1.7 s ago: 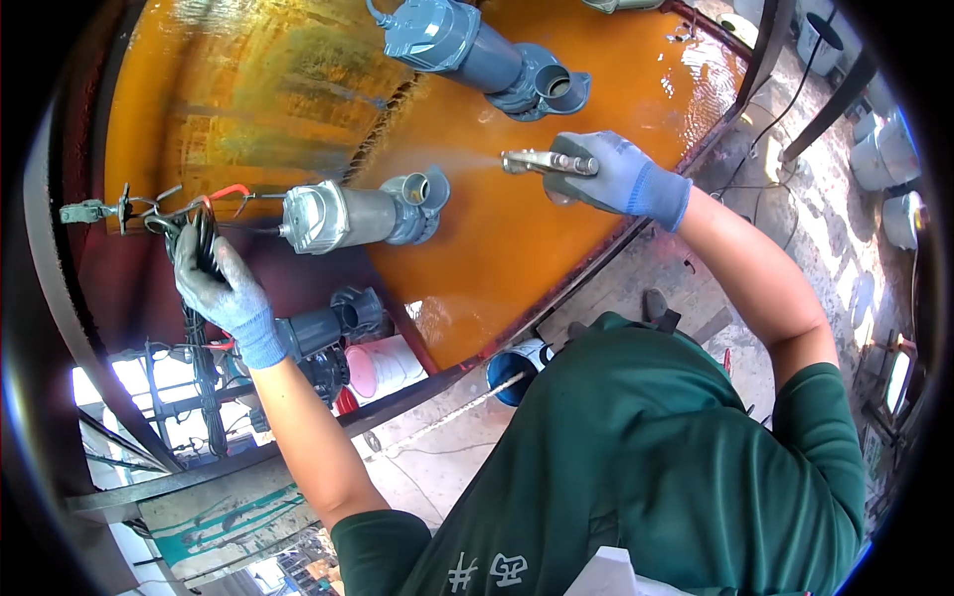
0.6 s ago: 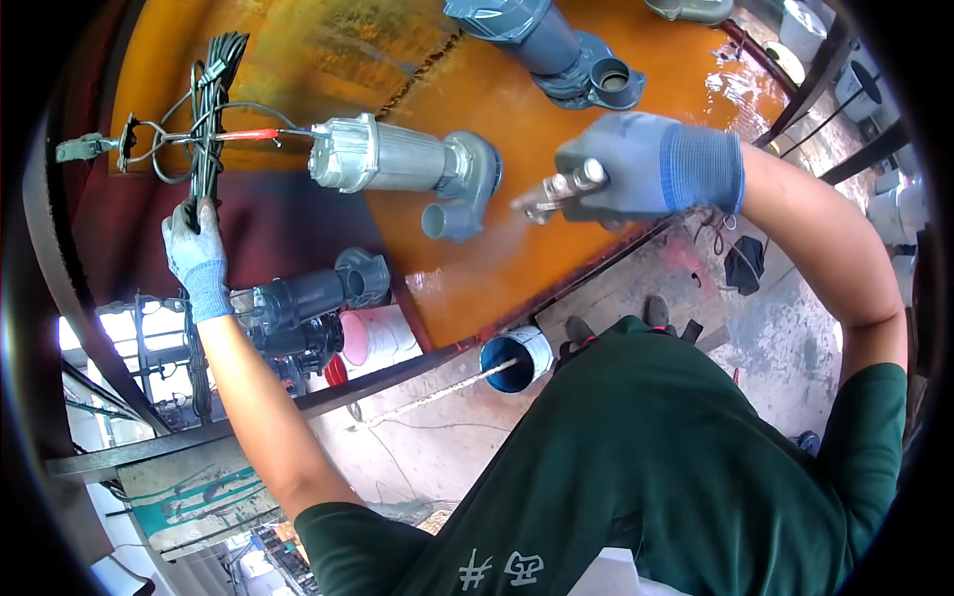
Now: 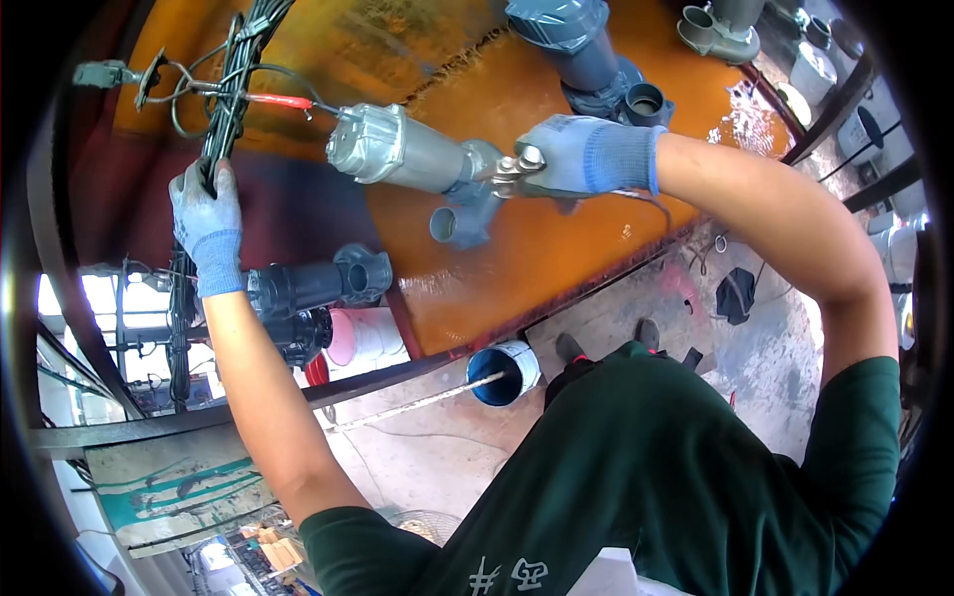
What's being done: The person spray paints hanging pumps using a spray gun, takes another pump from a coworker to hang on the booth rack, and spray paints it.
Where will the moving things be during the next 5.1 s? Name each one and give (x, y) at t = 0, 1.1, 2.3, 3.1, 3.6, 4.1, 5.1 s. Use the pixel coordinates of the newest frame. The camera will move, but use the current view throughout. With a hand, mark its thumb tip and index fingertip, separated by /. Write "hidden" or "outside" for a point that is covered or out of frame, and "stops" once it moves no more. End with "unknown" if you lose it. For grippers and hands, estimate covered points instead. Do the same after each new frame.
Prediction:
metal paint spray gun: (514, 171) (569, 170) (576, 213) (571, 192) (489, 108) (531, 91) (559, 149)
silver and blue-grey submersible pump: (414, 158) (419, 163) (449, 154) (422, 162) (413, 171) (416, 153) (411, 175)
coiled black power cable bundle: (232, 86) (233, 92) (256, 96) (244, 99) (251, 105) (241, 107) (212, 148)
left hand: (224, 164)/(206, 160) (219, 134)/(175, 128) (197, 208)/(181, 180) (186, 219)/(173, 211) (180, 219)/(172, 203) (176, 172)/(146, 145) (188, 196)/(189, 178)
right hand: (515, 187)/(546, 184) (571, 188)/(584, 176) (583, 228)/(595, 219) (579, 202)/(589, 187) (501, 129)/(524, 119) (542, 115)/(569, 113) (577, 175)/(613, 168)

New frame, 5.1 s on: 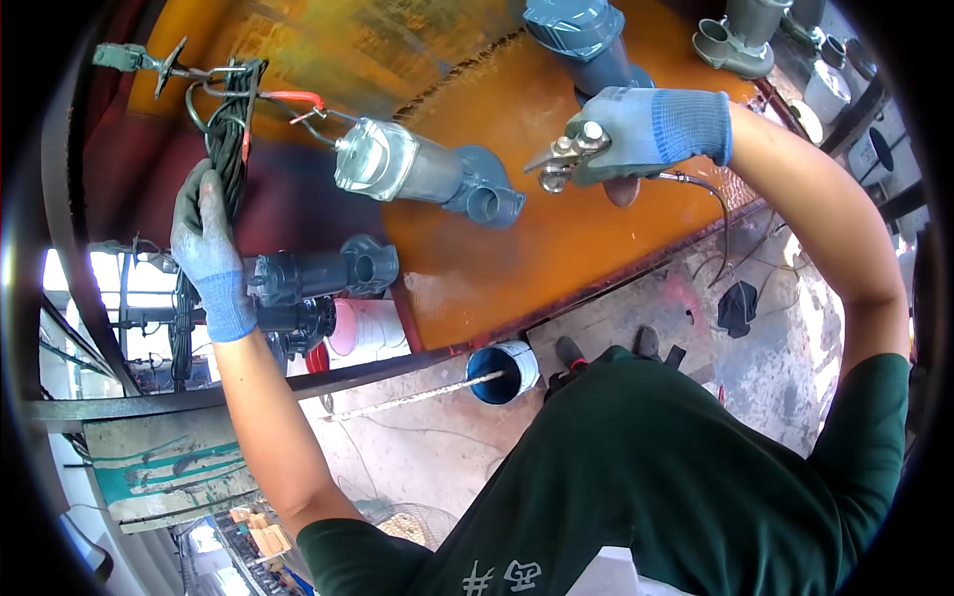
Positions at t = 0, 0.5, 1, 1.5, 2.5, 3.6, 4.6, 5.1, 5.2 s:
metal paint spray gun: (569, 155) (501, 148) (599, 219) (688, 200) (675, 218) (646, 255) (659, 238) (671, 240) (659, 253)
silver and blue-grey submersible pump: (425, 171) (422, 154) (448, 149) (446, 160) (441, 153) (422, 163) (463, 172) (474, 165) (475, 165)
coiled black power cable bundle: (231, 134) (251, 90) (262, 75) (261, 66) (256, 64) (246, 63) (312, 8) stops
left hand: (205, 179)/(207, 162) (222, 166)/(221, 148) (232, 153)/(234, 136) (223, 158)/(229, 147) (221, 154)/(223, 150) (211, 155)/(222, 137) outside stops
right hand: (585, 181)/(620, 176) (510, 176)/(528, 172) (606, 237)/(603, 235) (690, 223)/(681, 212) (671, 240)/(678, 232) (649, 271)/(651, 267) (660, 251)/(659, 249) (670, 257)/(666, 252) (661, 267)/(660, 263)

